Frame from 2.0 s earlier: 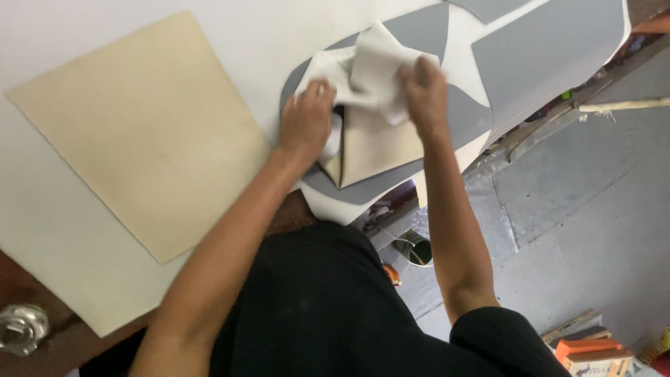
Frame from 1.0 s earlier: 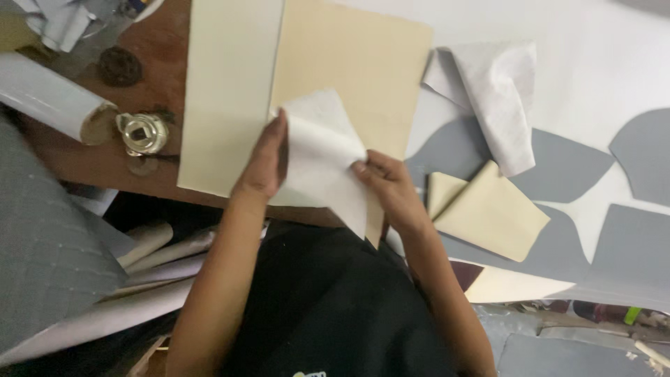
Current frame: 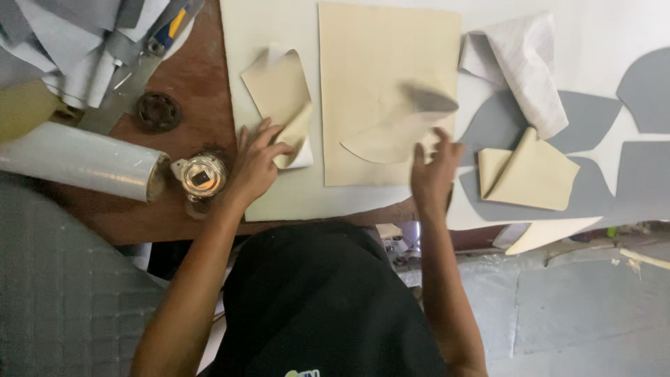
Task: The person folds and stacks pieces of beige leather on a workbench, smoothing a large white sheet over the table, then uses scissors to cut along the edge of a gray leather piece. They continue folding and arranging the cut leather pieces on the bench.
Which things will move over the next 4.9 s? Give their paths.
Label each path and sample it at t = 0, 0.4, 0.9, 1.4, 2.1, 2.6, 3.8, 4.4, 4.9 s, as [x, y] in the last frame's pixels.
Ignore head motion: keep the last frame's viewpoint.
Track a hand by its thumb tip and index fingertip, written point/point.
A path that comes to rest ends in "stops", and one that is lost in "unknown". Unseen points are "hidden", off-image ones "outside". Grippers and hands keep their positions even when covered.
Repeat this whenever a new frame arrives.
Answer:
curved beige leather piece: [283, 103] [280, 112] [289, 112] [293, 108] [295, 109] [297, 104] [273, 123] [273, 121] [274, 112]
left hand: [271, 155]/[293, 150] [255, 100]/[245, 68] [274, 51]/[262, 37] [290, 38]/[282, 34] [288, 44]/[284, 34] [284, 43]/[284, 31] [259, 71]/[246, 64] [247, 81]/[236, 64] [315, 149]/[315, 113]
right hand: [415, 147]/[431, 132] [298, 164]/[321, 143] [306, 183]/[314, 157] [310, 194]/[316, 165] [312, 196]/[318, 172] [312, 200]/[319, 175] [282, 216]/[289, 222] [287, 226]/[296, 228] [300, 222]/[305, 224]

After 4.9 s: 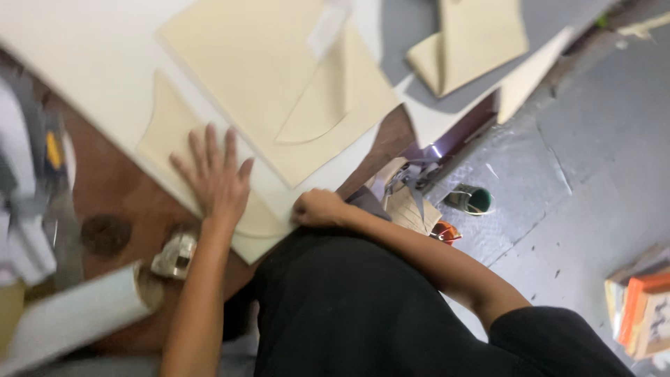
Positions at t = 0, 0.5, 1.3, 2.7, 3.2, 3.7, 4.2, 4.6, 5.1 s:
folded beige leather pieces: [471, 44] [471, 44] [454, 50] outside outside stops
left hand: [255, 155]/[231, 123] [250, 154]/[225, 128] outside outside outside outside outside [411, 29]/[402, 18] outside
right hand: [295, 221]/[302, 218] [349, 183]/[346, 178] [475, 39]/[492, 24] outside outside [379, 3]/outside outside outside outside

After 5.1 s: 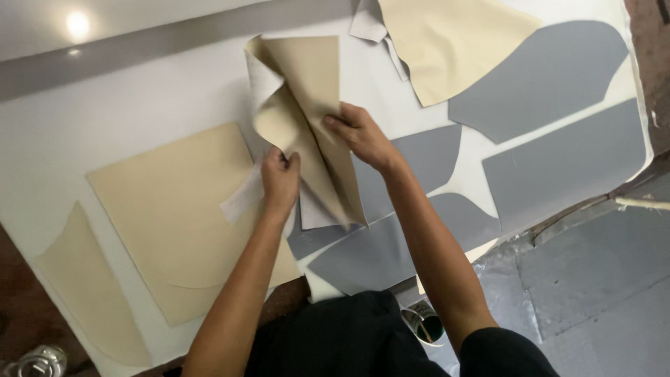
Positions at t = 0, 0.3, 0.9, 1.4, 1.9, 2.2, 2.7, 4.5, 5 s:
rectangular beige leather piece with white backing: [304, 120] [321, 109] [344, 84] [332, 95] [324, 92] [338, 85] [344, 91] [337, 84] [330, 90]
left hand: [302, 146]/[297, 140] [262, 113]/[247, 90] [293, 111]/[304, 71] [279, 51]/[279, 13] [277, 104]/[261, 52] [268, 101]/[245, 56] [277, 123]/[256, 80] [255, 92]/[238, 50] [275, 143]/[259, 112]
right hand: [325, 118]/[316, 110] [376, 32]/[373, 33] [416, 56]/[419, 57] [373, 145]/[400, 133] [400, 72]/[415, 60] [426, 51]/[431, 41] [425, 62]/[429, 48] [416, 21]/[423, 25] [421, 73]/[427, 76]

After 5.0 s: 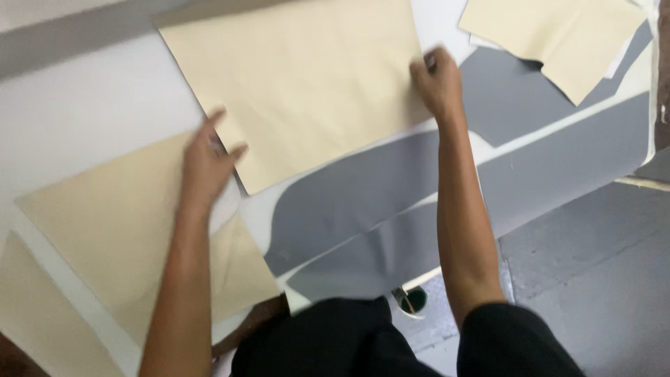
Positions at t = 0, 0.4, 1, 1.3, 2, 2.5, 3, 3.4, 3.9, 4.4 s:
curved beige leather piece: [222, 257] [217, 256] [210, 256] [208, 268] [97, 288] outside outside [28, 140] [40, 134] [40, 134]
rectangular beige leather piece with white backing: [304, 84] [307, 86] [324, 75] stops
left hand: [242, 144]/[221, 106] [241, 172]/[225, 142] [209, 270]/[182, 252] [230, 277]/[224, 269] [13, 280]/[2, 273] outside outside outside [113, 174]/[88, 129] [106, 175]/[77, 127]
right hand: [414, 56]/[421, 58] [428, 82]/[436, 85] [307, 225]/[305, 217] [270, 252]/[235, 237] [232, 192]/[227, 183] [103, 50]/[114, 21] [115, 108]/[136, 107] [130, 116]/[149, 112] [174, 234]/[161, 201] [253, 289]/[251, 273]

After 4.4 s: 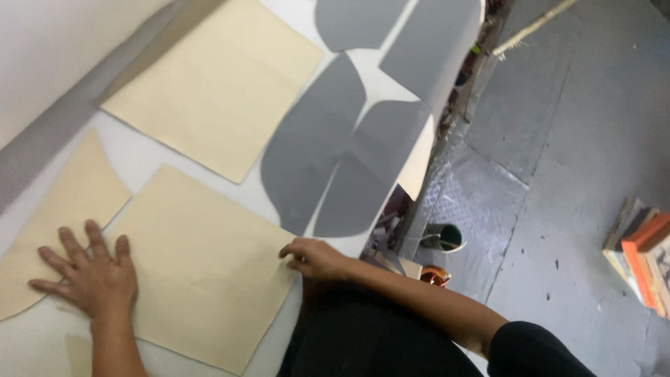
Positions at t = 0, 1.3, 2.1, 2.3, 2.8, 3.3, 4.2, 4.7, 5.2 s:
left hand: [122, 227]/[81, 208] [359, 144]/[335, 129] [325, 122]/[300, 123] [388, 73]/[366, 70] [399, 48]/[378, 57] [412, 49]/[392, 65] [419, 67]/[400, 83] [427, 62]/[407, 75] [433, 25]/[409, 34]
right hand: [292, 266]/[282, 257] [466, 143]/[461, 140] [458, 34]/[450, 26] [447, 33]/[440, 26] outside outside [415, 5]/outside outside outside

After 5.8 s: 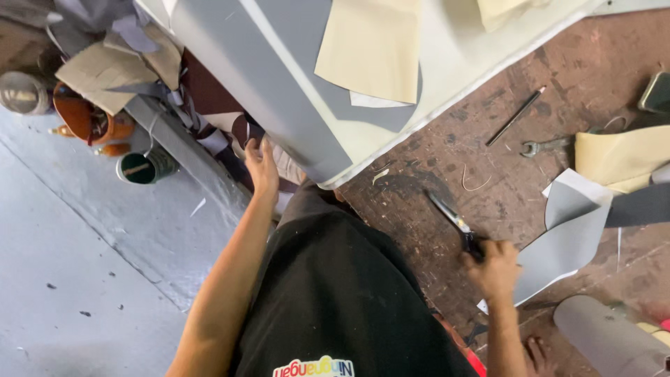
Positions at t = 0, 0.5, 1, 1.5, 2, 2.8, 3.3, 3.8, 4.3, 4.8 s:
black scissors: [461, 225] [433, 232] [421, 244] [389, 209] [386, 198] [369, 171] [354, 143] [336, 119] [309, 83] [292, 56]
left hand: [267, 139]/[254, 135] [270, 148]/[289, 157] [268, 139]/[281, 140] [266, 154]/[280, 155] [284, 151]/[267, 147] [318, 132]/[292, 87] [318, 132]/[285, 85] [284, 71]/[255, 37] [269, 44]/[241, 16] [272, 50]/[244, 21]
right hand: [468, 257]/[483, 245] [445, 263]/[425, 250] [448, 272]/[433, 263] [402, 237]/[389, 231] [398, 221]/[386, 218] [382, 200]/[375, 196] [365, 169]/[362, 171] [347, 143]/[341, 145] [323, 108]/[319, 114] [306, 82]/[304, 89]

